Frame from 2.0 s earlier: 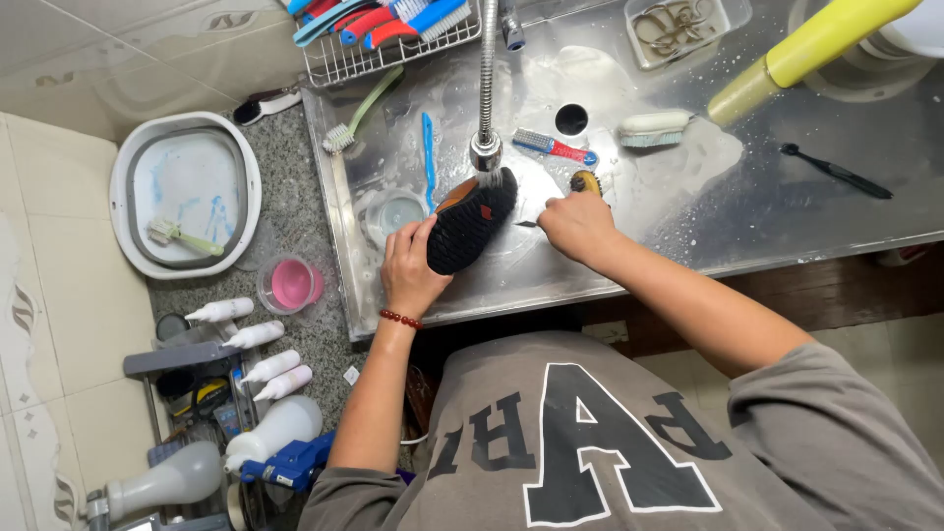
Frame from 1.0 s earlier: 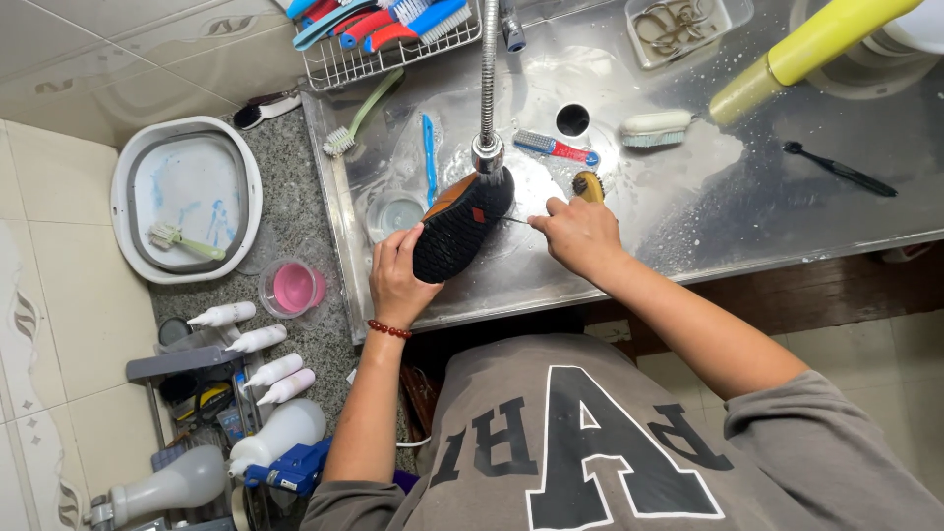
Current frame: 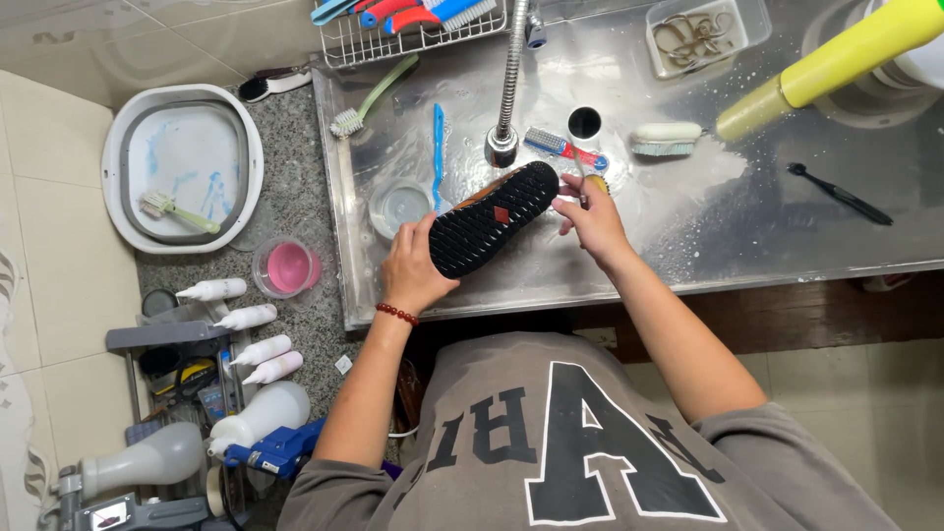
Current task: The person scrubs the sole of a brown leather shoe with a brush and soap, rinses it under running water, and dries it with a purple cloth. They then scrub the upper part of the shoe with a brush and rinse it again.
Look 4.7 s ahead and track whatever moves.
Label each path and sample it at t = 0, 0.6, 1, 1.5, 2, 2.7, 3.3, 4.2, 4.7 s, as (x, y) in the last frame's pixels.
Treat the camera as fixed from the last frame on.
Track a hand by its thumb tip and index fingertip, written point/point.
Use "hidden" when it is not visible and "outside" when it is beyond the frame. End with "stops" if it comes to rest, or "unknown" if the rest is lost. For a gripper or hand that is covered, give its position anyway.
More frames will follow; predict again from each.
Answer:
brown leather shoe with black sole: (491, 220) (475, 213) (474, 213) (463, 210) (488, 225) (510, 224) (488, 230) stops
metal palette knife: (581, 184) (534, 218) (534, 220) (540, 252) (605, 213) (619, 211) (549, 241) (540, 243) (574, 190)
left hand: (455, 276)/(433, 212) (443, 262)/(430, 208) (439, 262)/(427, 209) (434, 258)/(416, 207) (449, 272)/(428, 218) (459, 263)/(444, 208) (450, 283)/(441, 220) stops
right hand: (557, 202)/(561, 179) (553, 227)/(544, 222) (557, 230)/(548, 225) (561, 267)/(556, 260) (577, 212)/(577, 200) (578, 212)/(585, 185) (566, 252)/(563, 244) (561, 253)/(561, 251) (573, 213)/(577, 200)

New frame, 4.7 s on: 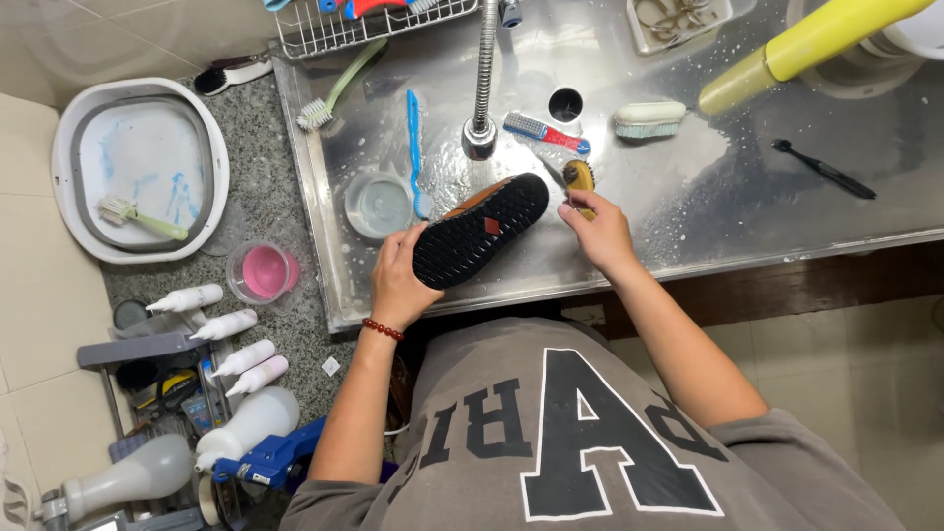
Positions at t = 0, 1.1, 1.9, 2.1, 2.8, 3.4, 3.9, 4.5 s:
brown leather shoe with black sole: (479, 232) (530, 231) (557, 181) (546, 184) (456, 175) (424, 192) (399, 219) (490, 180)
metal palette knife: (563, 184) (649, 214) (702, 222) (692, 213) (513, 183) (473, 215) (414, 157) (436, 147)
left hand: (439, 282)/(423, 223) (488, 284)/(439, 212) (477, 147)/(478, 129) (458, 141)/(464, 132) (368, 145)/(367, 139) (331, 168)/(341, 164) (292, 212)/(307, 208) (400, 158)/(424, 142)
right hand: (563, 208)/(567, 194) (642, 203)/(627, 184) (636, 209)/(634, 189) (621, 210)/(618, 188) (514, 171)/(524, 173) (505, 167)/(497, 180) (487, 162)/(490, 151) (579, 167)/(567, 165)

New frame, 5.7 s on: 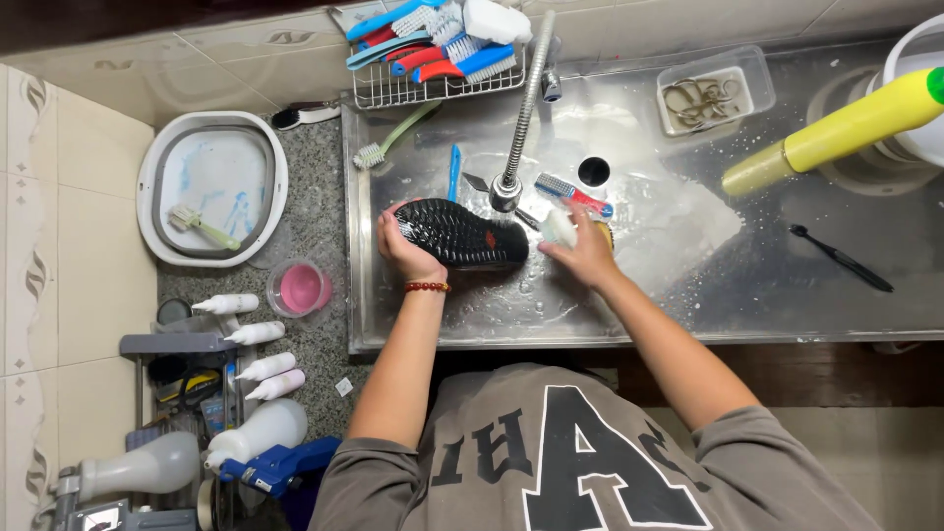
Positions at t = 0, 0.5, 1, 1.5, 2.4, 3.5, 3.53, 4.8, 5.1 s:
brown leather shoe with black sole: (460, 236) (457, 250) (463, 254) (443, 253) (453, 258) (443, 254) (443, 258) (508, 214) (554, 211)
white scrub brush with teal bristles: (559, 229) (493, 239) (518, 253) (469, 247) (488, 255) (588, 223) (602, 220) (644, 176) (644, 176)
left hand: (383, 216)/(402, 204) (404, 233)/(420, 224) (400, 239)/(417, 227) (402, 232)/(419, 223) (403, 240)/(418, 228) (370, 239)/(390, 227) (369, 237)/(388, 224) (426, 206)/(442, 198) (475, 191)/(481, 185)
right hand: (545, 241)/(567, 199) (490, 257)/(499, 221) (505, 266)/(513, 230) (466, 262)/(472, 218) (482, 278)/(486, 236) (578, 248)/(575, 209) (584, 246)/(585, 202) (589, 173)/(574, 175) (638, 180)/(621, 174)

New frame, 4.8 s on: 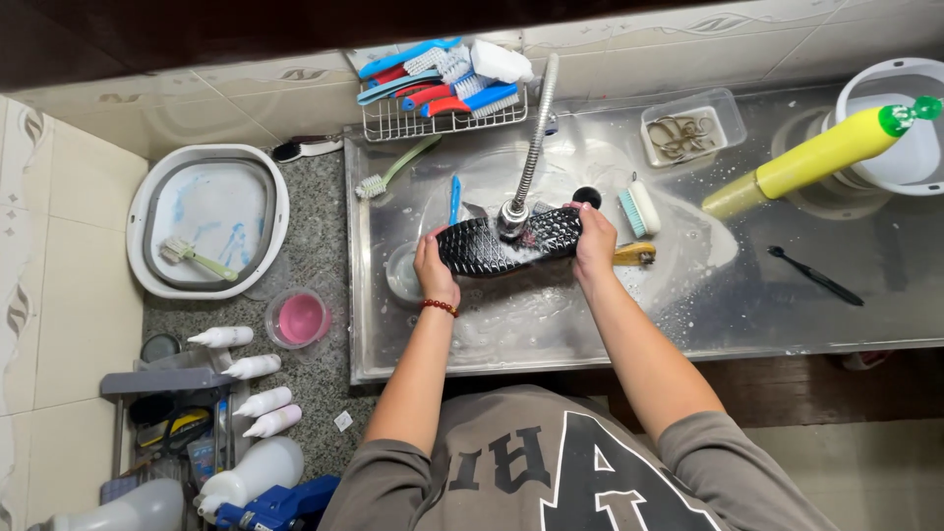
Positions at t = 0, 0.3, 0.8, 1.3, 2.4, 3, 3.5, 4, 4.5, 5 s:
brown leather shoe with black sole: (509, 242) (552, 238) (541, 241) (476, 239) (537, 245) (508, 234) (475, 235) (445, 226) (442, 234) (443, 234)
left hand: (429, 235)/(445, 227) (477, 220)/(482, 215) (477, 208)/(470, 200) (406, 220)/(412, 217) (503, 223)/(510, 211) (530, 241)/(476, 215) (440, 206)/(447, 195) (383, 208)/(398, 199) (367, 217)/(384, 208) (366, 226)/(374, 216)
right hand: (584, 203)/(569, 205) (630, 209)/(614, 204) (606, 225)/(599, 221) (510, 263)/(535, 209) (536, 293)/(553, 248) (515, 289)/(533, 245) (496, 279)/(491, 241) (493, 264)/(511, 222) (495, 270)/(506, 239) (512, 246)/(512, 221)

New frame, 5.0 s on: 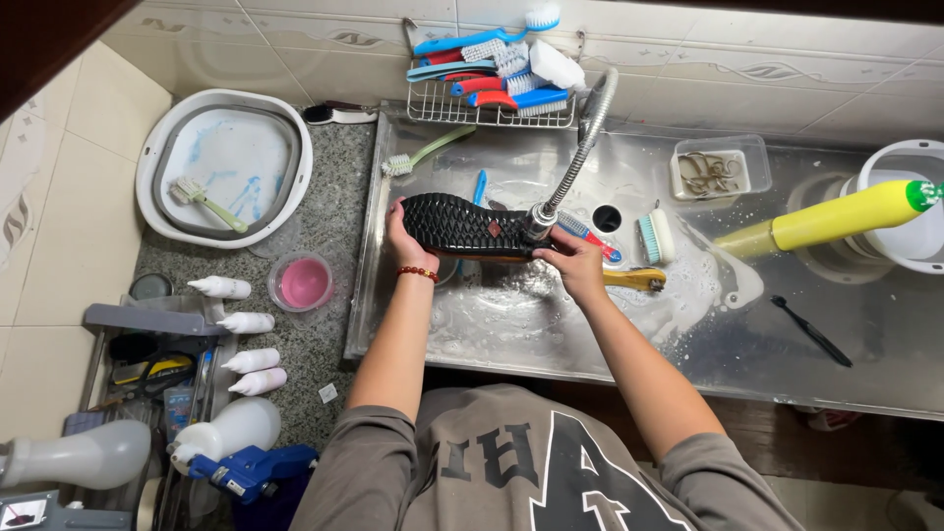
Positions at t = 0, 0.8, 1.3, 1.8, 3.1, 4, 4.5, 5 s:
brown leather shoe with black sole: (470, 227) (607, 268) (545, 251) (514, 232) (461, 275) (530, 263) (518, 243) (516, 257)
purple cloth: hidden hidden hidden hidden outside outside outside (294, 522)
left hand: (394, 204)/(403, 195) (551, 231)/(549, 221) (480, 188)/(510, 192) (444, 175)/(471, 176) (386, 251)/(412, 229) (408, 238)/(432, 214) (477, 323)/(476, 310) (286, 524)/(255, 520)
right hand: (538, 253)/(542, 228) (657, 304)/(680, 278) (569, 311)/(607, 265) (546, 292)/(581, 248) (594, 233)/(595, 229) (548, 318)/(558, 240) (535, 291)/(556, 240) (517, 304)/(546, 249)

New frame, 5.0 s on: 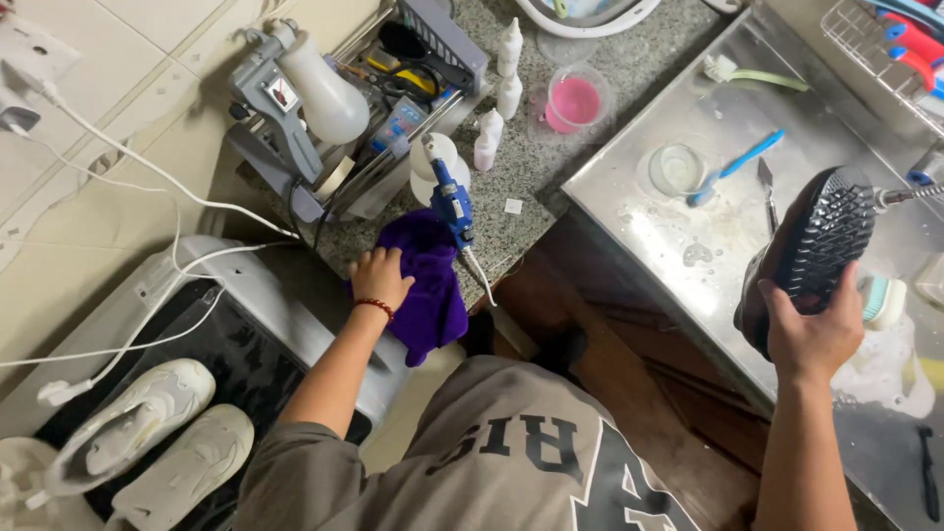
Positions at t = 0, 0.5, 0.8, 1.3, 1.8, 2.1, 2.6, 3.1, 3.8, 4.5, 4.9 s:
brown leather shoe with black sole: (808, 254) (802, 283) (791, 300) (807, 302) (819, 297) (849, 317) (932, 328) outside outside (860, 309) (880, 312)
purple cloth: (423, 283) (414, 298) (434, 363) (739, 403) (762, 403) (710, 368) (718, 325) (861, 431) (704, 357) (658, 342) (699, 332)
left hand: (409, 280)/(394, 256) (394, 309)/(381, 319) (419, 379)/(428, 358) (742, 402)/(761, 364) (750, 398)/(787, 370) (808, 359)/(838, 322) (772, 363)/(782, 330) (916, 411)/(913, 355) (720, 277)/(713, 265) (621, 290)/(614, 290) (726, 324)/(712, 329)
right hand: (763, 290)/(846, 270) (836, 296)/(832, 277) (837, 307)/(801, 298) (763, 375)/(777, 333) (738, 395)/(815, 363) (790, 386)/(839, 345) outside/(923, 339) outside outside/(940, 345) (864, 356)/(803, 293) (862, 367)/(832, 322)

